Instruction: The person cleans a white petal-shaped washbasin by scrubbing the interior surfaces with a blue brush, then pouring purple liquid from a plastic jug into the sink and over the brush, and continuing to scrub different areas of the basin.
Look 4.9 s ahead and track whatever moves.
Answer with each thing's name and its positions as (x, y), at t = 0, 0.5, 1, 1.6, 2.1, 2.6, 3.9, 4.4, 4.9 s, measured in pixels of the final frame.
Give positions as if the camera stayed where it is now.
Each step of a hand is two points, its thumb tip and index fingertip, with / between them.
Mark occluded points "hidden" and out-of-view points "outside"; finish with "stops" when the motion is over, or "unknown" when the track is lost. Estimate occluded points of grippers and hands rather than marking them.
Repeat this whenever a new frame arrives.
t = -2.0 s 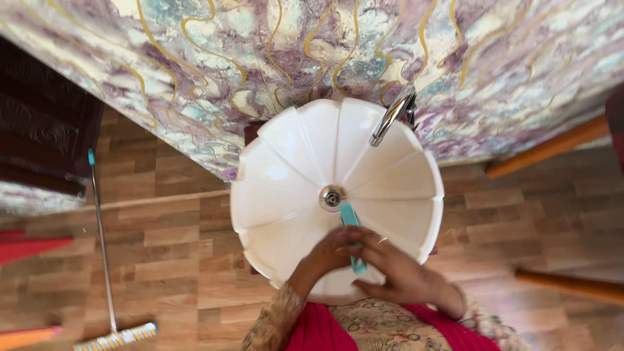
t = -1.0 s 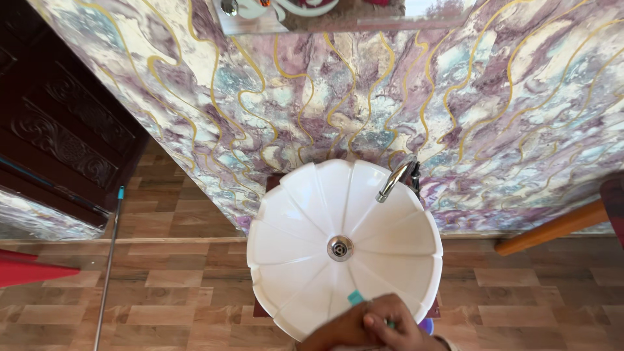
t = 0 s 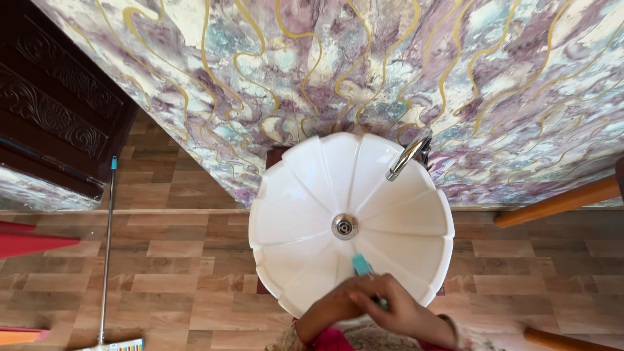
turquoise scrub brush: (371, 279) (366, 265) (346, 257) (340, 235) (337, 249) (344, 264) (344, 183) (332, 191) (311, 218)
left hand: (375, 298)/(379, 292) (365, 291)/(367, 278) (359, 291)/(359, 275) (354, 262)/(355, 252) (354, 276)/(353, 264) (359, 285)/(360, 277) (350, 221)/(353, 217) (340, 225)/(344, 218) (326, 244)/(331, 235)
right hand: (358, 295)/(359, 299) (338, 283)/(345, 289) (339, 293)/(348, 297) (328, 252)/(335, 261) (340, 268)/(348, 279) (337, 287)/(342, 290) (343, 261)/(346, 255) (333, 261)/(331, 258) (326, 285)/(325, 282)

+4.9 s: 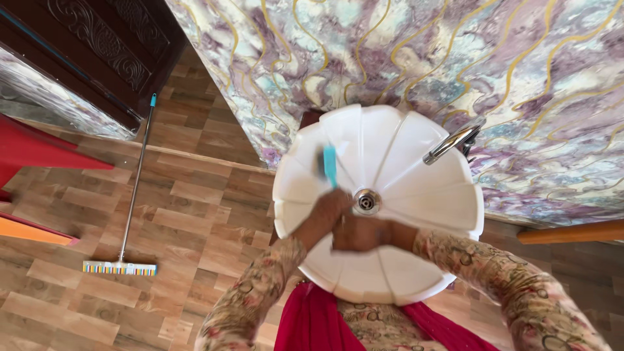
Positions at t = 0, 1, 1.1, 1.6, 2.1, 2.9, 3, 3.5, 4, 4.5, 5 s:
turquoise scrub brush: (334, 185) (340, 239) (340, 248) (352, 259) (378, 256) (447, 256) (443, 248) (426, 229) (416, 228) (402, 230) (416, 240)
left hand: (344, 213)/(352, 205) (368, 258)/(366, 257) (363, 270)/(360, 268) (371, 292)/(369, 285) (386, 276)/(389, 270) (442, 278)/(441, 266) (436, 267)/(436, 256) (435, 255)/(434, 244) (422, 257)/(422, 246) (417, 250)/(415, 241) (423, 250)/(425, 247)
right hand: (341, 253)/(340, 250) (367, 262)/(367, 271) (360, 280)/(359, 290) (360, 290)/(364, 294) (370, 280)/(374, 284) (447, 287)/(445, 291) (438, 278)/(437, 281) (422, 264)/(421, 264) (414, 267)/(416, 269) (424, 268)/(424, 273) (432, 274)/(428, 272)

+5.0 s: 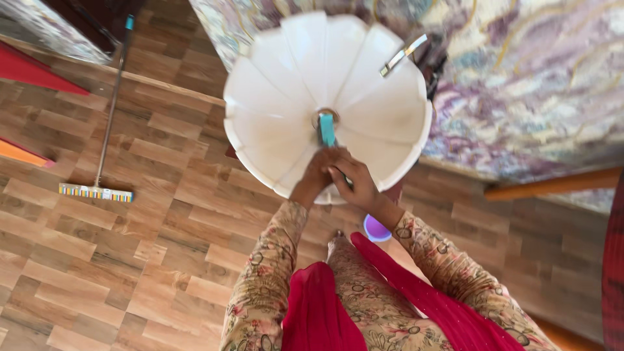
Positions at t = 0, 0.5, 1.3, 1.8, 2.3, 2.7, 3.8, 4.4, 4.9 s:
turquoise scrub brush: (332, 146) (317, 151) (331, 185) (329, 194) (327, 202) (326, 209) (341, 182) (323, 184) (313, 158)
lavender plastic jug: (377, 227) (377, 227) (377, 227) (380, 240) (385, 241) (429, 273) (453, 169) (387, 132) (365, 117)
left hand: (346, 165)/(349, 162) (329, 168)/(334, 165) (330, 183)/(334, 179) unknown
right hand: (333, 170)/(330, 169) (450, 209)/(444, 206) (394, 271)/(399, 258) (381, 250)/(384, 254) (390, 249)/(393, 248) (441, 281)/(440, 274) (497, 173)/(491, 164) (412, 116)/(417, 125) (388, 97)/(398, 99)

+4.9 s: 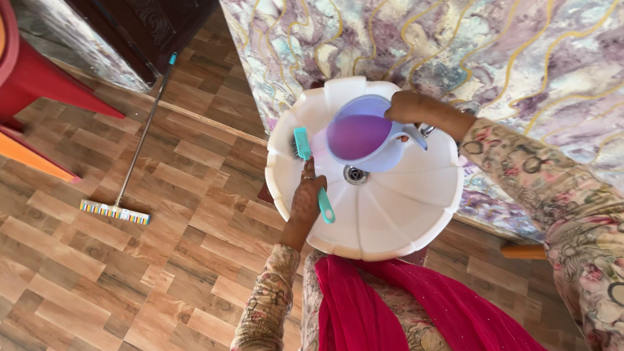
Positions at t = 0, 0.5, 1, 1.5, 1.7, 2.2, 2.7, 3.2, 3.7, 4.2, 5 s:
turquoise scrub brush: (311, 173) (309, 198) (348, 220) (337, 193) (351, 212) (334, 206) (340, 203) (381, 240) (384, 214) (389, 218) (349, 147)
lavender plastic jug: (368, 134) (410, 124) (416, 140) (422, 161) (415, 165) (501, 218) outside outside outside hidden hidden
left hand: (321, 188)/(321, 185) (315, 212)/(316, 209) (343, 231)/(335, 235) (340, 217)/(340, 214) (349, 216)/(346, 221) (325, 209)/(322, 216) (345, 215)/(343, 220) (390, 242)/(386, 255) (390, 225)/(396, 222) (385, 222)/(383, 219) (352, 167)/(355, 157)
right hand: (392, 116)/(404, 119) (449, 116)/(458, 120) (456, 133)/(459, 130) (454, 146)/(462, 148) (456, 162)/(458, 158) (549, 245)/(538, 237) outside outside (569, 272)/(577, 239) (412, 258)/(404, 240) (351, 192)/(351, 173)

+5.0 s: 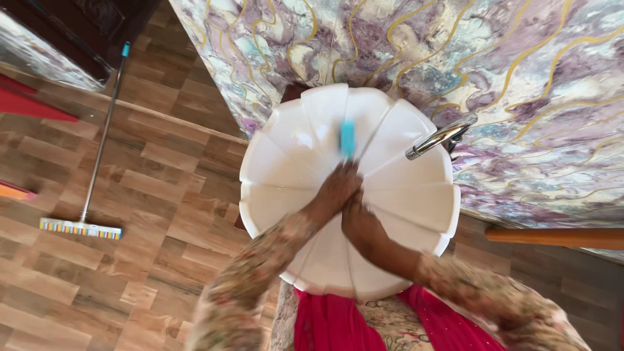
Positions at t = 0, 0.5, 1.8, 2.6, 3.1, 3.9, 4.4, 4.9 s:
turquoise scrub brush: (350, 167) (328, 173) (317, 206) (356, 252) (386, 262) (458, 256) (421, 201) (382, 168)
left hand: (353, 186)/(356, 176) (339, 201)/(337, 199) (339, 219)/(333, 219) (386, 248)/(374, 246) (406, 254)/(395, 251) (487, 275)/(478, 262) (430, 222)/(429, 214) (378, 198)/(375, 193)
right hand: (355, 215)/(355, 196) (351, 228)/(345, 201) (381, 253)/(352, 228) (432, 265)/(405, 261) (453, 273)/(423, 270) (513, 283)/(489, 272) (439, 255)/(437, 248) (355, 234)/(349, 213)

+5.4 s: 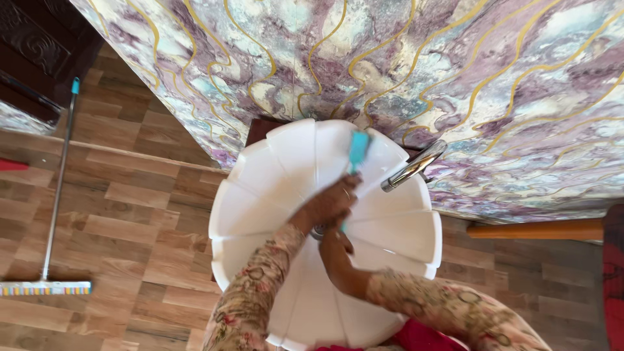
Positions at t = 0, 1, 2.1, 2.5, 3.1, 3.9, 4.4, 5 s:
turquoise scrub brush: (350, 178) (355, 178) (306, 235) (326, 299) (353, 304) (440, 329) (457, 310) (389, 241)
left hand: (346, 210)/(350, 203) (359, 211)/(356, 204) (324, 247)/(318, 241) (353, 297)/(345, 293) (377, 294)/(372, 293) (457, 336)/(450, 315) (470, 323)/(465, 303) (406, 270)/(411, 255)
right hand: (340, 249)/(336, 230) (363, 243)/(358, 221) (353, 283)/(333, 258) (394, 340)/(371, 308) (427, 332)/(399, 313) (492, 347)/(479, 336) (488, 331)/(475, 318) (402, 293)/(399, 287)

